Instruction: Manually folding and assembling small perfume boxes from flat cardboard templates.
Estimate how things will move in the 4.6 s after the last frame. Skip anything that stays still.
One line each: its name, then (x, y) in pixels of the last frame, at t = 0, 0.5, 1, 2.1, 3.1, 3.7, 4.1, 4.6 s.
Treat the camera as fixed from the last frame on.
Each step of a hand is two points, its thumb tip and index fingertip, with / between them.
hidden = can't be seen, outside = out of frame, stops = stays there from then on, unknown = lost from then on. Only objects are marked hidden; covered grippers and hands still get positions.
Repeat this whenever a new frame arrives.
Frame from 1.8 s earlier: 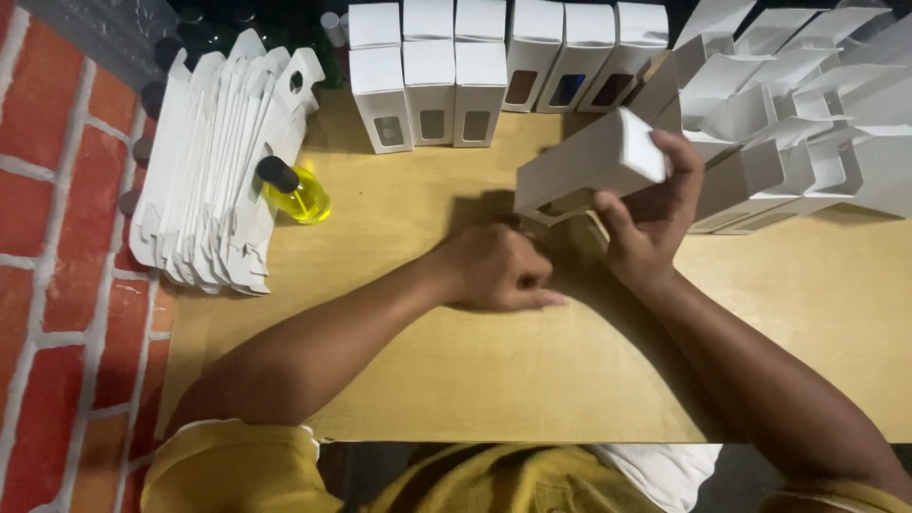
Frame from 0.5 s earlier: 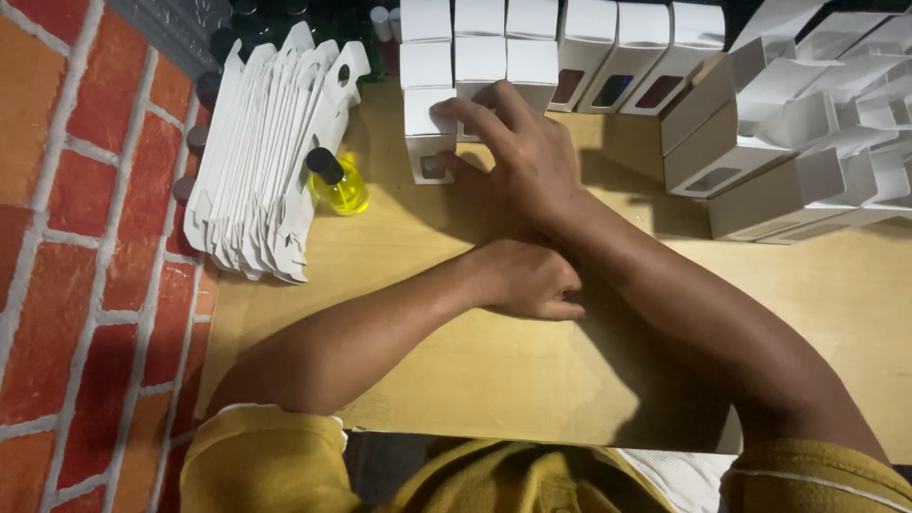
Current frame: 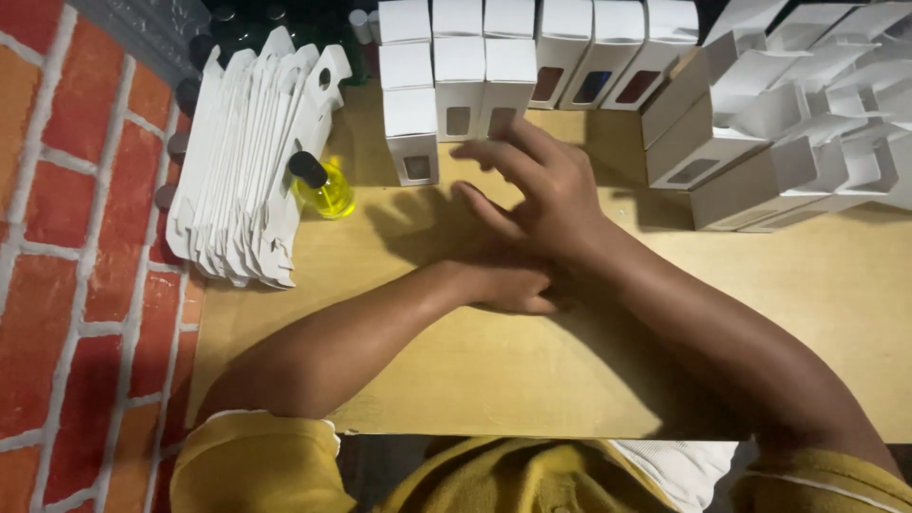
white windowed perfume box: (758, 185) (758, 185) (762, 189) (602, 210) (595, 227) (575, 219) (600, 231) (602, 228)
left hand: (570, 297)/(539, 297) (575, 299)/(546, 293) (587, 309)/(535, 290) (567, 267)/(599, 178) (571, 275)/(594, 208) (597, 262)/(586, 205) (582, 275)/(592, 223) (591, 271)/(605, 211)
right hand: (456, 177)/(461, 154) (681, 239)/(705, 261) (748, 216)/(787, 212) (610, 244)/(634, 183) (620, 267)/(604, 214) (636, 260)/(637, 237) (602, 293)/(609, 252) (623, 269)/(617, 238)

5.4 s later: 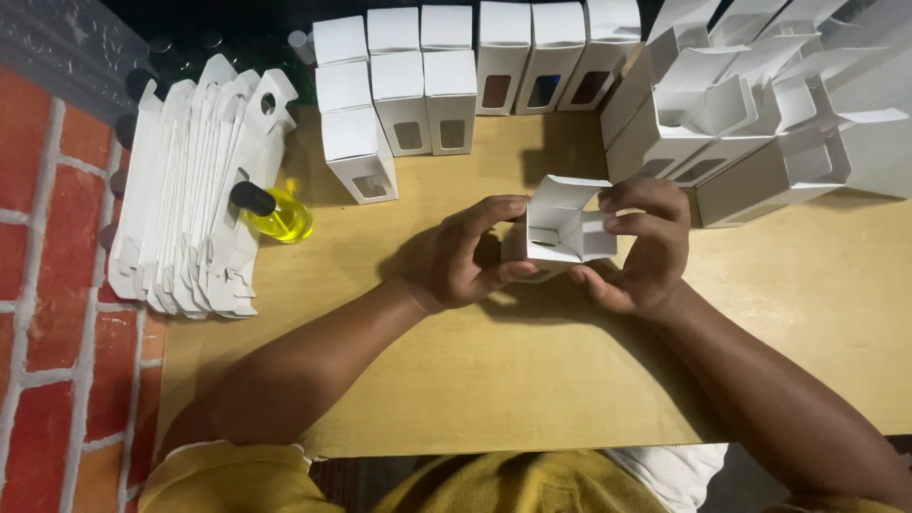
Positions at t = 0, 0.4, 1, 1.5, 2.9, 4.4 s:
white windowed perfume box: (549, 239) (547, 239) (518, 247) (533, 233) (533, 239) (529, 259)
left hand: (527, 272)/(519, 208) (525, 268)/(529, 220) (500, 211)/(505, 189) (524, 275)/(522, 180) (528, 271)/(531, 191) (537, 328)/(535, 222)
right hand: (573, 274)/(612, 231) (583, 267)/(579, 231) (562, 235)/(561, 210) (569, 251)/(592, 176) (563, 254)/(566, 231) (545, 294)/(555, 224)

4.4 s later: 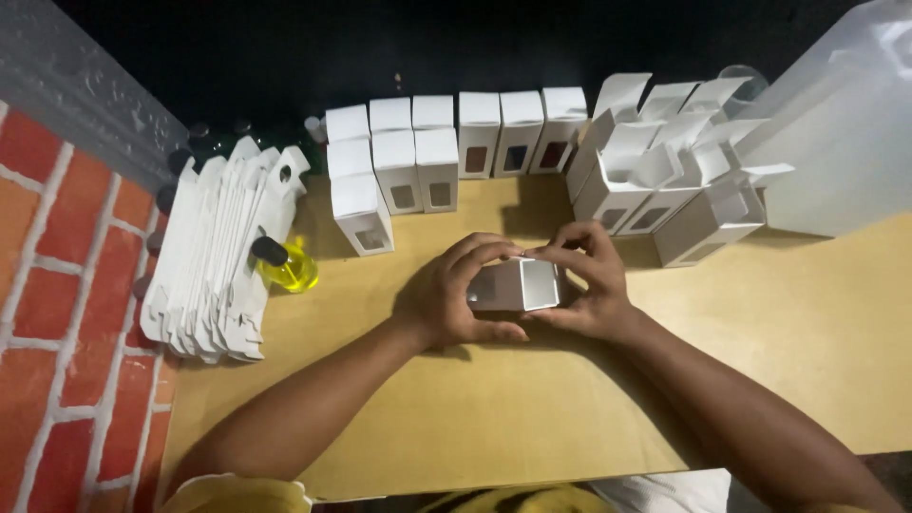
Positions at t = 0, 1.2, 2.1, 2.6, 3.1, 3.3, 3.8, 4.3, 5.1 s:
white windowed perfume box: (513, 285) (495, 257) (512, 272) (507, 268) (515, 280) (511, 281) (494, 249) (497, 240) (504, 245)
left hand: (521, 346)/(517, 252) (485, 260)/(487, 205) (526, 317)/(503, 230) (501, 296)/(508, 228) (500, 299)/(515, 246) (499, 299)/(508, 245) (510, 286)/(483, 189) (507, 269)/(475, 187) (507, 283)/(483, 191)
right hand: (527, 316)/(535, 254) (546, 289)/(534, 258) (527, 295)/(541, 245) (542, 306)/(533, 259) (521, 344)/(509, 276) (529, 350)/(510, 275) (558, 274)/(564, 234) (558, 257)/(568, 191) (547, 264)/(595, 173)

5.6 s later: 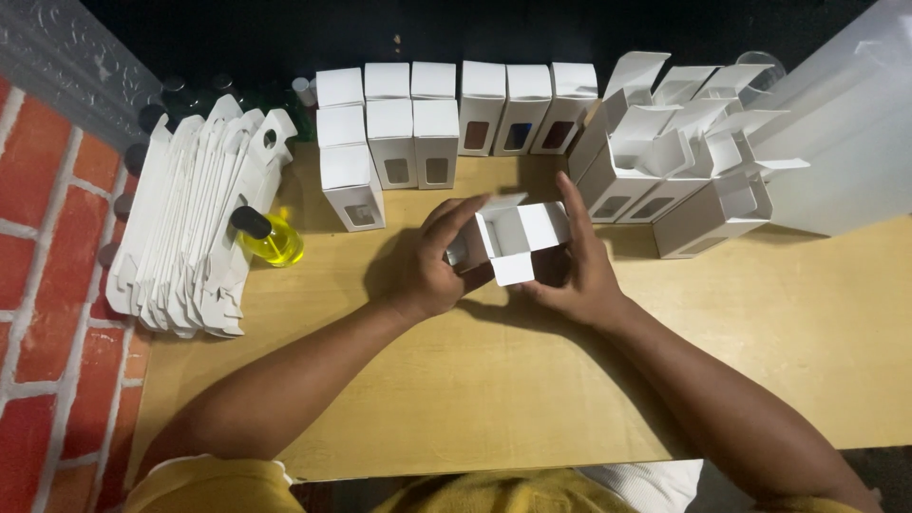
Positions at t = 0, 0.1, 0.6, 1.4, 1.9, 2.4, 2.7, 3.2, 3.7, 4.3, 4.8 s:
white windowed perfume box: (493, 239) (497, 247) (508, 260) (505, 258) (510, 268) (511, 269) (509, 266) (509, 255) stops
left hand: (497, 271)/(486, 200) (499, 274)/(494, 214) (507, 307)/(505, 251) (507, 291)/(495, 246) (508, 314)/(500, 260) (509, 304)/(500, 269) (512, 302)/(501, 266) (510, 290)/(509, 245) (512, 290)/(516, 243) (511, 286)/(518, 252) (509, 285)/(522, 259)
right hand: (520, 290)/(569, 175) (531, 291)/(573, 177) (537, 281)/(579, 179) (533, 280)/(548, 239) (540, 283)/(537, 239) (540, 305)/(539, 249) (537, 302)/(523, 251) (535, 281)/(524, 250) stops

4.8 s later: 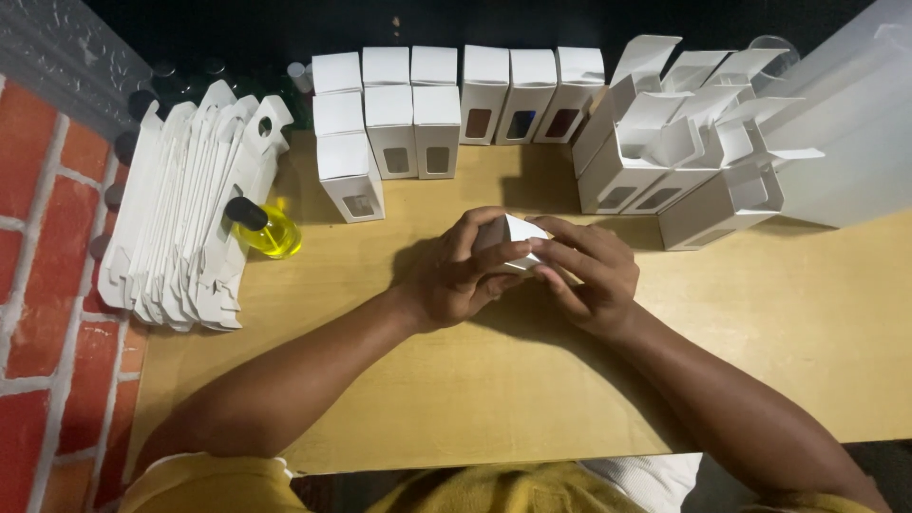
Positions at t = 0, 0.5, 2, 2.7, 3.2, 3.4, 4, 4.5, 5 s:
white windowed perfume box: (512, 245) (509, 242) (506, 247) (506, 248) (505, 243) (504, 244) (500, 226) (504, 232) (507, 236)
left hand: (511, 279)/(525, 251) (506, 275)/(519, 246) (495, 266)/(505, 243) (496, 268)/(497, 246) (497, 272)/(495, 215) (492, 278)/(497, 206) (498, 253)/(480, 188) (509, 259)/(498, 195) (508, 263)/(511, 231)
right hand: (541, 268)/(530, 245) (526, 272)/(517, 242) (522, 267)/(521, 245) (521, 270)/(524, 254) (522, 270)/(534, 236) (527, 270)/(530, 238) (519, 266)/(508, 231) (518, 262)/(518, 209) (520, 257)/(517, 219)

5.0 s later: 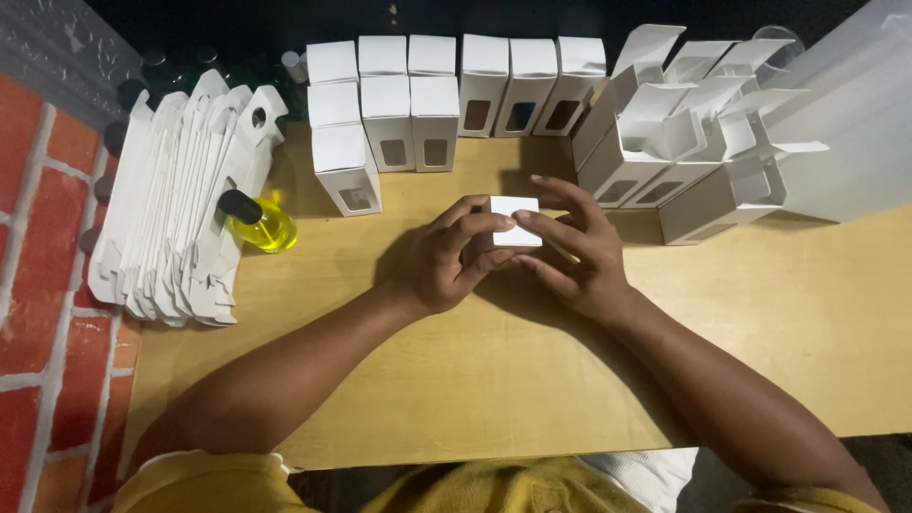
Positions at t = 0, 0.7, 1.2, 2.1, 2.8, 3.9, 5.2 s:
white windowed perfume box: (506, 231) (503, 226) (492, 249) (513, 216) (462, 210) (497, 231) (507, 229)
left hand: (507, 259)/(510, 226) (500, 240)/(501, 200) (480, 225)/(488, 202) (497, 253)/(465, 180) (492, 232)/(434, 175) (507, 268)/(490, 199) (509, 265)/(496, 187)
right hand: (519, 252)/(516, 213) (521, 253)/(527, 204) (508, 277)/(515, 205) (539, 249)/(582, 204) (509, 248)/(535, 250) (533, 259)/(526, 239) (530, 251)/(533, 208)

